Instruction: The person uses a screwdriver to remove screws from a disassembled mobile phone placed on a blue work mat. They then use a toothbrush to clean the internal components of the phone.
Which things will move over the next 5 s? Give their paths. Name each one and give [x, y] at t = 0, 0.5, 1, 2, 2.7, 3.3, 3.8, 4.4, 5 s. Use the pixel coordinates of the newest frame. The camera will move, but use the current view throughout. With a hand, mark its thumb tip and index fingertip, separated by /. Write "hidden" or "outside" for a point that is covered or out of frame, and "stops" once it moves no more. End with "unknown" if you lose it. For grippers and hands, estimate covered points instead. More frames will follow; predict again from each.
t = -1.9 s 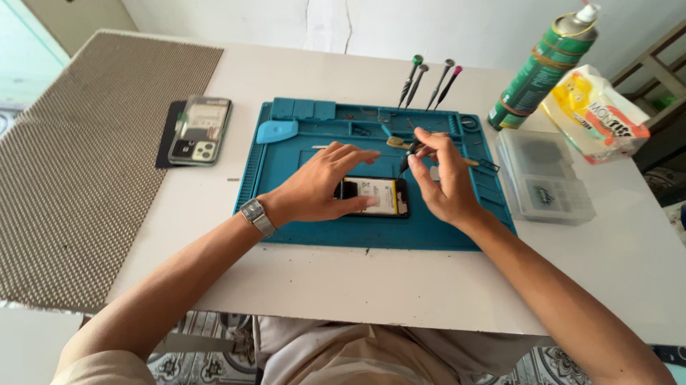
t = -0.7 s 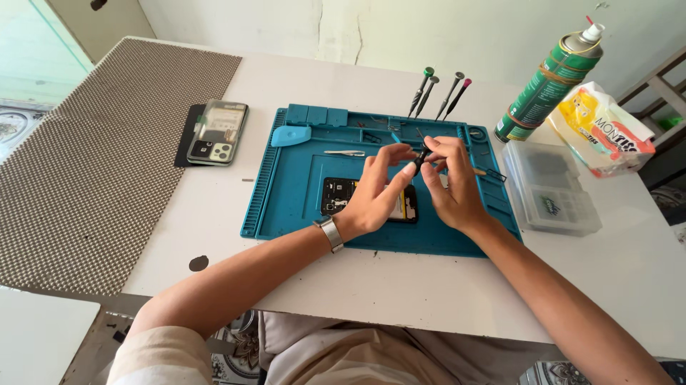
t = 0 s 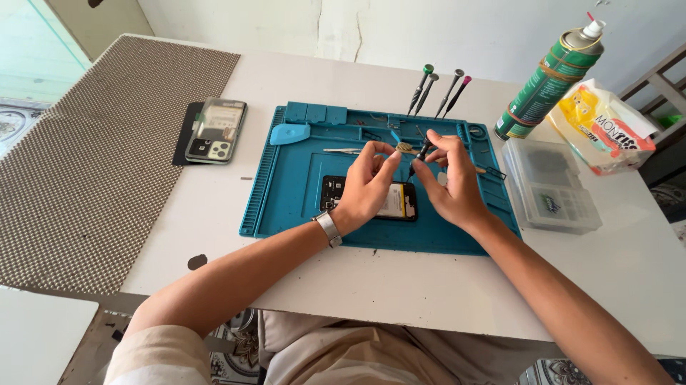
dark precision screwdriver: [420, 156] [435, 153] [440, 150] [441, 148] [431, 158] [429, 162] [422, 160] [428, 156] [429, 151]
left hand: [398, 155]/[395, 157] [402, 163]/[404, 158] [410, 179]/[409, 162] [378, 152]/[386, 145] [401, 173]/[411, 161] [414, 175]/[420, 151] [411, 171]/[419, 157] [411, 171]/[419, 155] [416, 173]/[417, 148]
right hand: [415, 167]/[429, 136] [428, 157]/[455, 132] [434, 153]/[464, 127] [435, 152]/[462, 127] [425, 162]/[442, 135] [423, 163]/[439, 148] [417, 169]/[429, 154] [418, 163]/[438, 135] [422, 158]/[437, 137]

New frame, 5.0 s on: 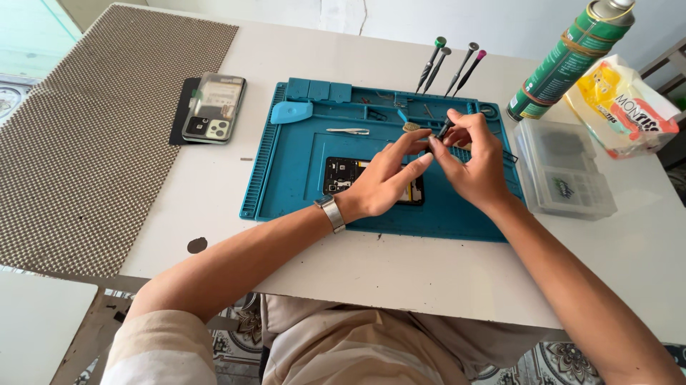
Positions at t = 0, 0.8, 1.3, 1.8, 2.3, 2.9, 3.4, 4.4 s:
left hand: [425, 158]/[427, 132] [428, 164]/[426, 140] [424, 159]/[421, 142] [421, 155]/[420, 140] [418, 151]/[416, 137] [407, 140]/[405, 156] [419, 162]/[419, 159] [412, 147]/[419, 143]
right hand: [432, 143]/[448, 120] [432, 142]/[445, 123] [426, 148]/[439, 128] [430, 145]/[443, 126] [430, 145]/[443, 126] [424, 153]/[443, 110] [439, 141]/[478, 103] [436, 153]/[454, 115]

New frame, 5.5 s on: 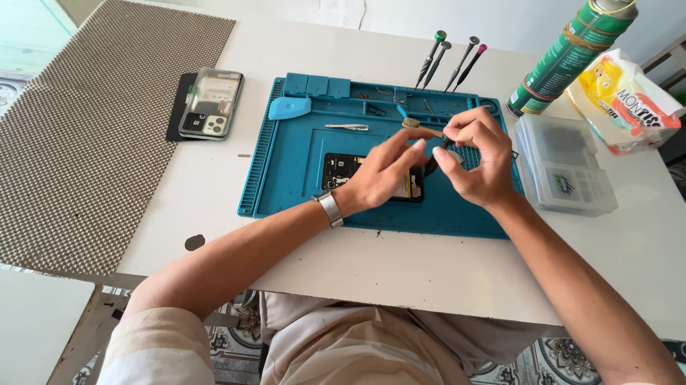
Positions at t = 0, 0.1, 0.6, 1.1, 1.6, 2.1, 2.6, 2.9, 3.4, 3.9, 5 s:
dark precision screwdriver: [439, 153] [440, 152] [436, 155] [442, 149] [443, 145] [452, 142] [442, 146] [446, 145] [444, 146] [456, 133] [432, 149]
left hand: [422, 142]/[432, 132] [415, 143]/[418, 140] [419, 145]/[428, 146] [413, 130]/[428, 144] [415, 136]/[429, 137] [418, 146]/[425, 141] [421, 156]/[428, 152] [416, 157]/[430, 151] [419, 155]/[428, 150] [421, 165]/[423, 148] [417, 145]/[422, 144]
right hand: [438, 151]/[455, 144] [440, 148]/[454, 141] [435, 153]/[447, 145] [442, 144]/[455, 141] [440, 142]/[453, 138] [459, 131]/[479, 117] [438, 141]/[452, 128] [447, 136]/[460, 123] [443, 138]/[457, 126] [464, 124]/[486, 112] [433, 142]/[447, 133]

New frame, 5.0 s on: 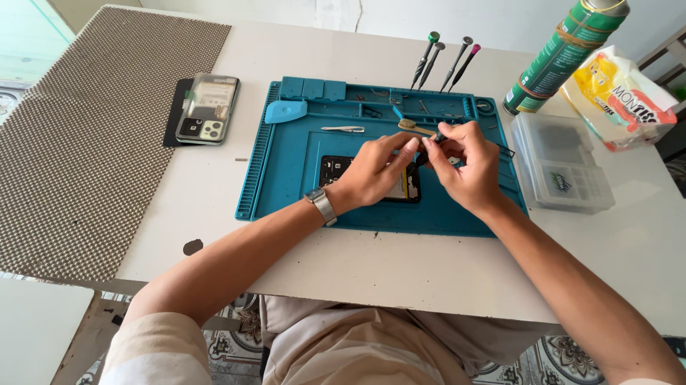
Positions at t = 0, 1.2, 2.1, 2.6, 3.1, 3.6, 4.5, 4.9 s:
left hand: [413, 145]/[418, 144] [399, 132]/[386, 161] [404, 126]/[403, 148] [410, 136]/[426, 137] [415, 133]/[416, 148] [403, 116]/[392, 149] [415, 135]/[425, 127] [408, 125]/[427, 139]
right hand: [428, 142]/[442, 132] [425, 145]/[432, 138] [429, 139]/[431, 130] [430, 135]/[436, 124] [424, 144]/[433, 134] [413, 153]/[423, 142] [430, 133]/[437, 123] [429, 136]/[436, 126]

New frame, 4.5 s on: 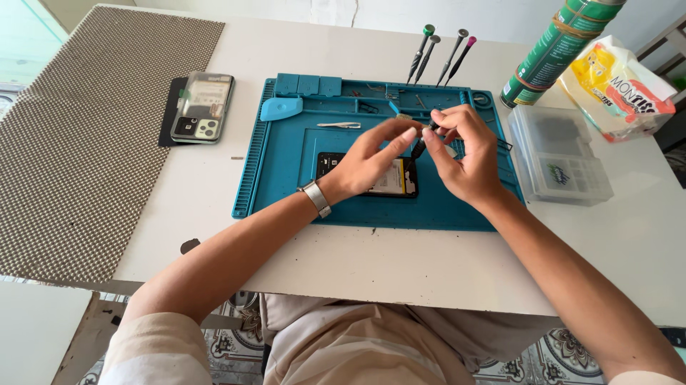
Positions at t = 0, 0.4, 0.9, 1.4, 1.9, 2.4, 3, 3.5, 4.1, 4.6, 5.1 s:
dark precision screwdriver: [424, 139] [424, 138] [427, 142] [418, 145] [418, 142] [417, 145] [433, 130] [448, 119] [429, 142] [425, 147] [424, 148]
left hand: [410, 134]/[421, 126] [403, 124]/[423, 137] [407, 142]/[420, 131] [404, 123]/[413, 138] [390, 114]/[401, 124] [402, 130]/[418, 137] [401, 128]/[403, 137] [412, 143]/[411, 146] [375, 130]/[374, 132] [409, 134]/[417, 142] [408, 135]/[421, 140]
right hand: [426, 132]/[432, 121] [425, 134]/[431, 125] [431, 128]/[438, 127] [414, 144]/[424, 139] [426, 143]/[420, 125] [423, 143]/[421, 122] [429, 133]/[450, 104] [447, 120]/[479, 94] [421, 152]/[428, 123] [418, 158]/[424, 128] [416, 159]/[423, 131]

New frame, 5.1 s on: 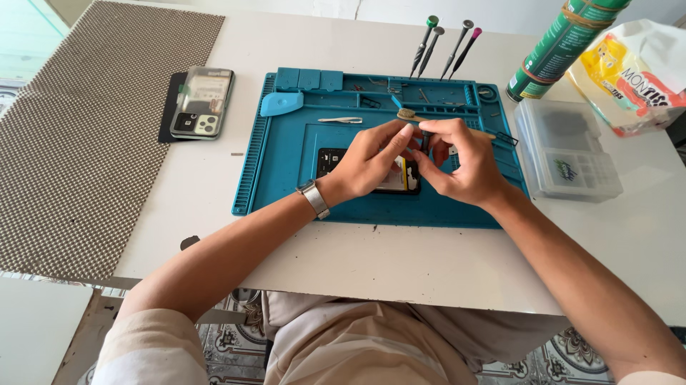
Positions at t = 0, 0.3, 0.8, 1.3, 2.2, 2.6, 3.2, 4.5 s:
dark precision screwdriver: [424, 143] [424, 146] [427, 147] [425, 146] [423, 146] [431, 156] [441, 155] [431, 157]
left hand: [408, 130]/[421, 135] [414, 141]/[429, 136] [413, 147]/[427, 131] [413, 147]/[430, 138] [413, 147]/[429, 143] [406, 140]/[431, 155] [412, 150]/[428, 163] [400, 135]/[420, 152]
right hand: [416, 155]/[423, 126] [419, 156]/[424, 132] [419, 157]/[428, 133] [414, 155]/[429, 132] [417, 155]/[425, 133] [427, 152]/[441, 149] [450, 133]/[464, 143] [431, 149]/[449, 148]

